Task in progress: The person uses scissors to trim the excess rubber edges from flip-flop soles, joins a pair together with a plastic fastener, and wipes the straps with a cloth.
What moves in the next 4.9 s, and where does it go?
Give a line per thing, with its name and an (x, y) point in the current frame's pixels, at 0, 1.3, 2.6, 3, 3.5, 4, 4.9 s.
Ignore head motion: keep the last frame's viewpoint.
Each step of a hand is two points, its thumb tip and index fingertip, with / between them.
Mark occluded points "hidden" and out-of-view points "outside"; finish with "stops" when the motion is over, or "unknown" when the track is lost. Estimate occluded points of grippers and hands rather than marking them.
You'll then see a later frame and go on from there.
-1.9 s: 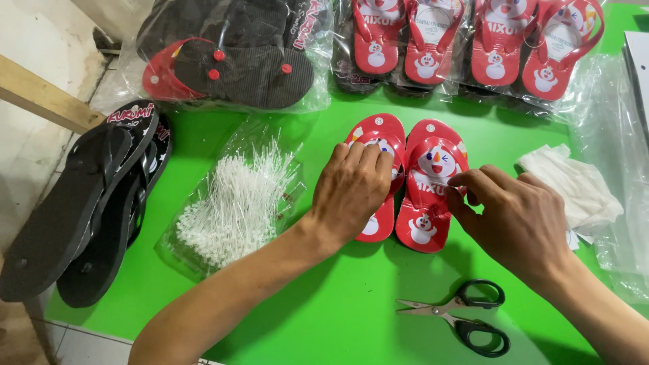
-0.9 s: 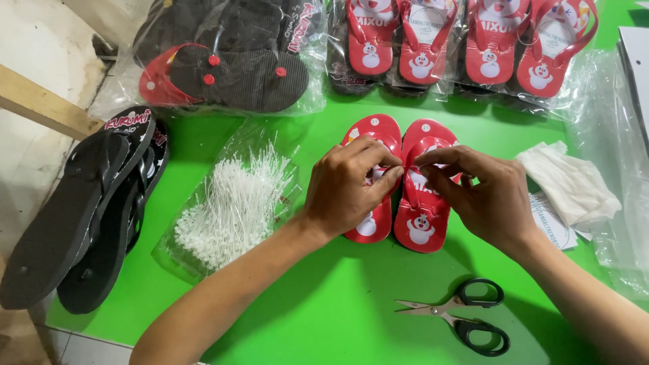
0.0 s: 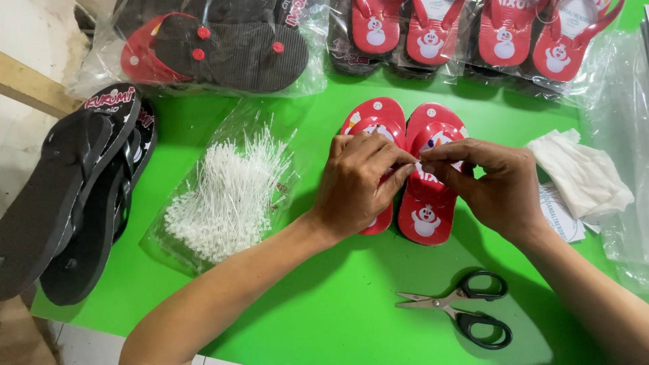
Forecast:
red snowman flip-flop: (373, 162) (372, 160) (371, 159) (375, 160) (371, 159) (362, 138) (308, 96)
red snowman flip-flop: (432, 173) (432, 173) (432, 173) (432, 173) (436, 170) (421, 157) (386, 101)
white wiping cloth: (580, 174) (580, 174) (580, 174) (580, 174) (580, 174) (580, 174) (564, 174)
thin white plastic fastener: (418, 163) (417, 164) (415, 179) (421, 184) (411, 181) (401, 178) (362, 129)
left hand: (415, 164)/(409, 164) (415, 176)/(411, 167) (401, 175)/(409, 168) (408, 157)/(406, 146) (422, 154)/(413, 120) (401, 124)/(397, 118) (346, 55)/(335, 59)
right hand: (432, 164)/(428, 157) (429, 168)/(433, 148) (448, 176)/(440, 155) (494, 282)/(489, 259) (500, 317)/(496, 293) (587, 234)/(600, 213) (540, 160)/(548, 149)

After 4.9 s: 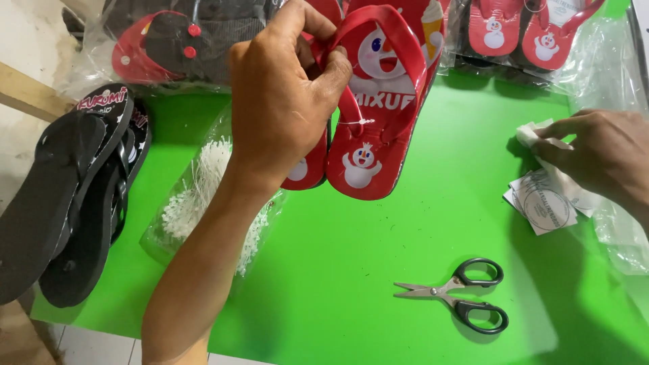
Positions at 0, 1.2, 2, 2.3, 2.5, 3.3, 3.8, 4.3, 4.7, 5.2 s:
red snowman flip-flop: (304, 91) (304, 105) (312, 107) (303, 105) (290, 100) (283, 96) (306, 97) (348, 140) (344, 143) (346, 145)
red snowman flip-flop: (381, 93) (381, 99) (387, 101) (378, 94) (364, 83) (358, 77) (383, 87) (413, 146) stops
white wiping cloth: (558, 162) hidden (316, 290) (365, 232) (401, 191) (335, 211) (319, 224) (405, 207) (378, 279) (381, 229)
thin white plastic fastener: (359, 122) (363, 125) (365, 126) (359, 116) (346, 105) (339, 96) (363, 112) hidden hidden hidden
left hand: (340, 49)/(330, 53) (343, 49)/(334, 47) (345, 52)/(338, 48) (337, 38)/(320, 57) (320, 18)/(289, 67) (308, 3)/(263, 74) (340, 31)/(319, 55) (390, 116)/(381, 113) (382, 119)/(379, 117) (386, 122)/(380, 118)

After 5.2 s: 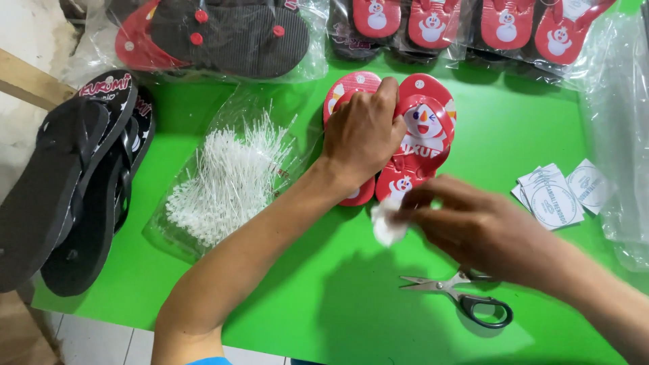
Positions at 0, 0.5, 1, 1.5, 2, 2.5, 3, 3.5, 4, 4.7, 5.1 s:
red snowman flip-flop: (352, 136) (349, 133) (377, 120) (382, 117) (392, 120) (393, 121) (409, 125) (425, 147) stops
red snowman flip-flop: (418, 140) (413, 149) (405, 181) (403, 180) (395, 185) (395, 185) (371, 188) (336, 168) stops
white wiping cloth: (389, 219) (476, 154) (448, 131) (474, 95) (457, 138) (480, 160) (493, 135) (446, 94) (417, 61) (442, 99) (429, 112)
left hand: (394, 113)/(387, 108) (414, 131)/(392, 112) (410, 140)/(418, 136) (394, 138)/(430, 114) (404, 158)/(427, 123) (395, 142)/(421, 123) (398, 148)/(407, 157) (421, 197)/(447, 170) (426, 214)/(452, 180) (424, 220)/(448, 182) (423, 220)/(445, 184)
right hand: (422, 224)/(398, 215) (461, 157)/(448, 152) (459, 143)/(445, 134) (485, 110)/(469, 98) (473, 144)/(453, 134) (490, 167)/(471, 161) (509, 149)/(489, 140) (459, 113)/(442, 102) (418, 74)/(414, 70) (455, 110)/(430, 104) (447, 125)/(424, 118)

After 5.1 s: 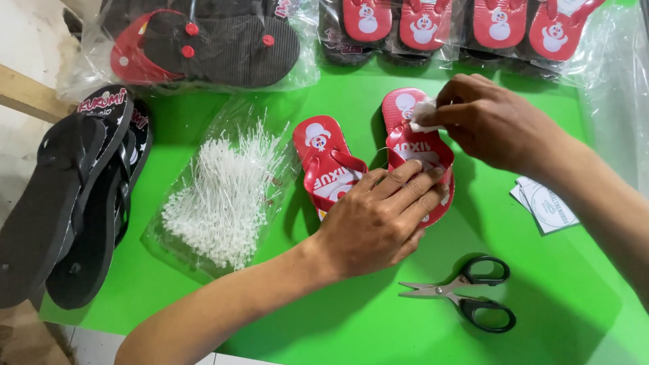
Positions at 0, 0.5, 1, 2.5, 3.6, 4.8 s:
red snowman flip-flop: (417, 156) (420, 155) (421, 157) (425, 172) (419, 115) (398, 92)
red snowman flip-flop: (332, 176) (332, 176) (332, 176) (372, 124) (362, 104) hidden
white wiping cloth: (425, 116) (434, 119) (445, 123) (452, 77) (404, 216) (395, 239)
left hand: (421, 226)/(442, 189) (421, 225)/(443, 191) (421, 224)/(444, 190) (401, 154)/(383, 148) (380, 112)/(370, 127) (362, 99)/(365, 58)
right hand: (443, 128)/(420, 121) (451, 122)/(427, 124) (459, 128)/(439, 132) (463, 78)/(442, 77) (433, 224)/(407, 217) (415, 271)/(412, 257)

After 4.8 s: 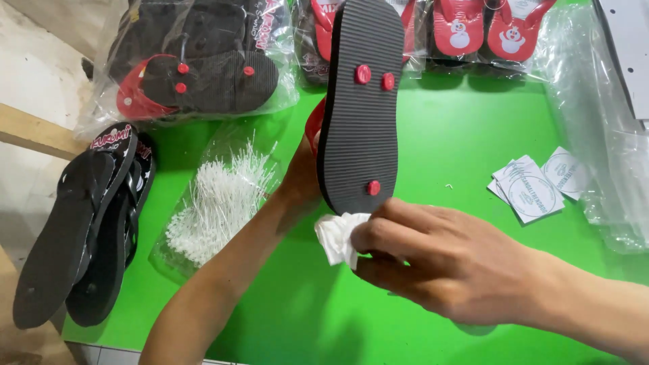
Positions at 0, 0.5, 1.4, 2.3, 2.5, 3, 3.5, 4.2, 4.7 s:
red snowman flip-flop: (361, 109) (335, 100) (265, 100) (306, 116) (327, 130) (341, 145) (312, 128) (351, 146) (342, 145)
red snowman flip-flop: hidden (383, 85) (349, 102) (379, 106) (395, 72) (393, 90) (389, 114) hidden hidden
white wiping cloth: (342, 238) (338, 245) (373, 190) (416, 104) (399, 129) (441, 35) (414, 177) (410, 152) (391, 177)
left hand: (329, 118)/(329, 82) (305, 140)/(306, 117) (313, 157)/(315, 137) (312, 164)/(314, 147) (311, 160)/(314, 144) (309, 160)/(312, 145) (333, 157)/(337, 138) (348, 168)/(356, 148) (342, 157)/(359, 138)
right hand: (359, 265)/(359, 254) (357, 264)/(340, 251) (398, 198)/(376, 187) (439, 139)/(413, 126) (404, 153)/(384, 147) (446, 65)/(427, 62) (403, 153)/(385, 140) (415, 188)/(387, 175) (411, 205)/(373, 189)

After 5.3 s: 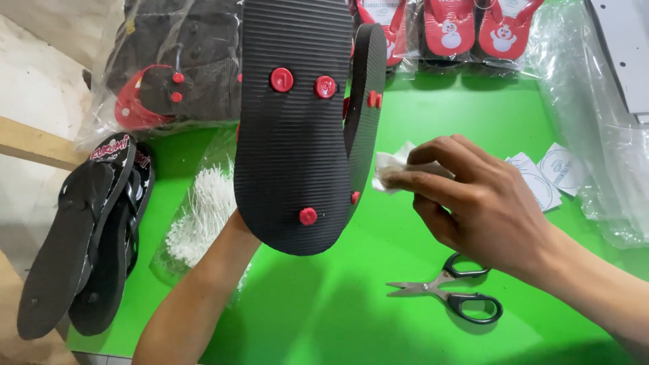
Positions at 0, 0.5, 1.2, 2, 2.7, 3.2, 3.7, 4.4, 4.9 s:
red snowman flip-flop: (294, 117) (363, 131) (345, 109) (366, 107) (375, 97) (404, 166) (399, 164) stops
red snowman flip-flop: (365, 117) (346, 113) (322, 109) (335, 104) (334, 99) (344, 138) (340, 160) (329, 165) (329, 165)
white wiping cloth: (396, 168) (457, 72) (385, 198) (324, 249) (286, 282) (338, 351) outside (458, 225) outside
black-handled scissors: (449, 289) (449, 289) (449, 289) (449, 289) (449, 289) (449, 289) (449, 289) (435, 306) (316, 263)
left hand: (327, 153)/(342, 130) (344, 143)/(349, 142) (319, 119)/(323, 134) (334, 103)/(336, 118) (337, 75)/(336, 91) (372, 137)/(368, 137) (374, 141)/(354, 137) (441, 315)/(442, 306) (335, 291)/(324, 259)
right hand: (420, 186)/(388, 180) (492, 101)/(455, 81) (421, 212)/(389, 211) unknown

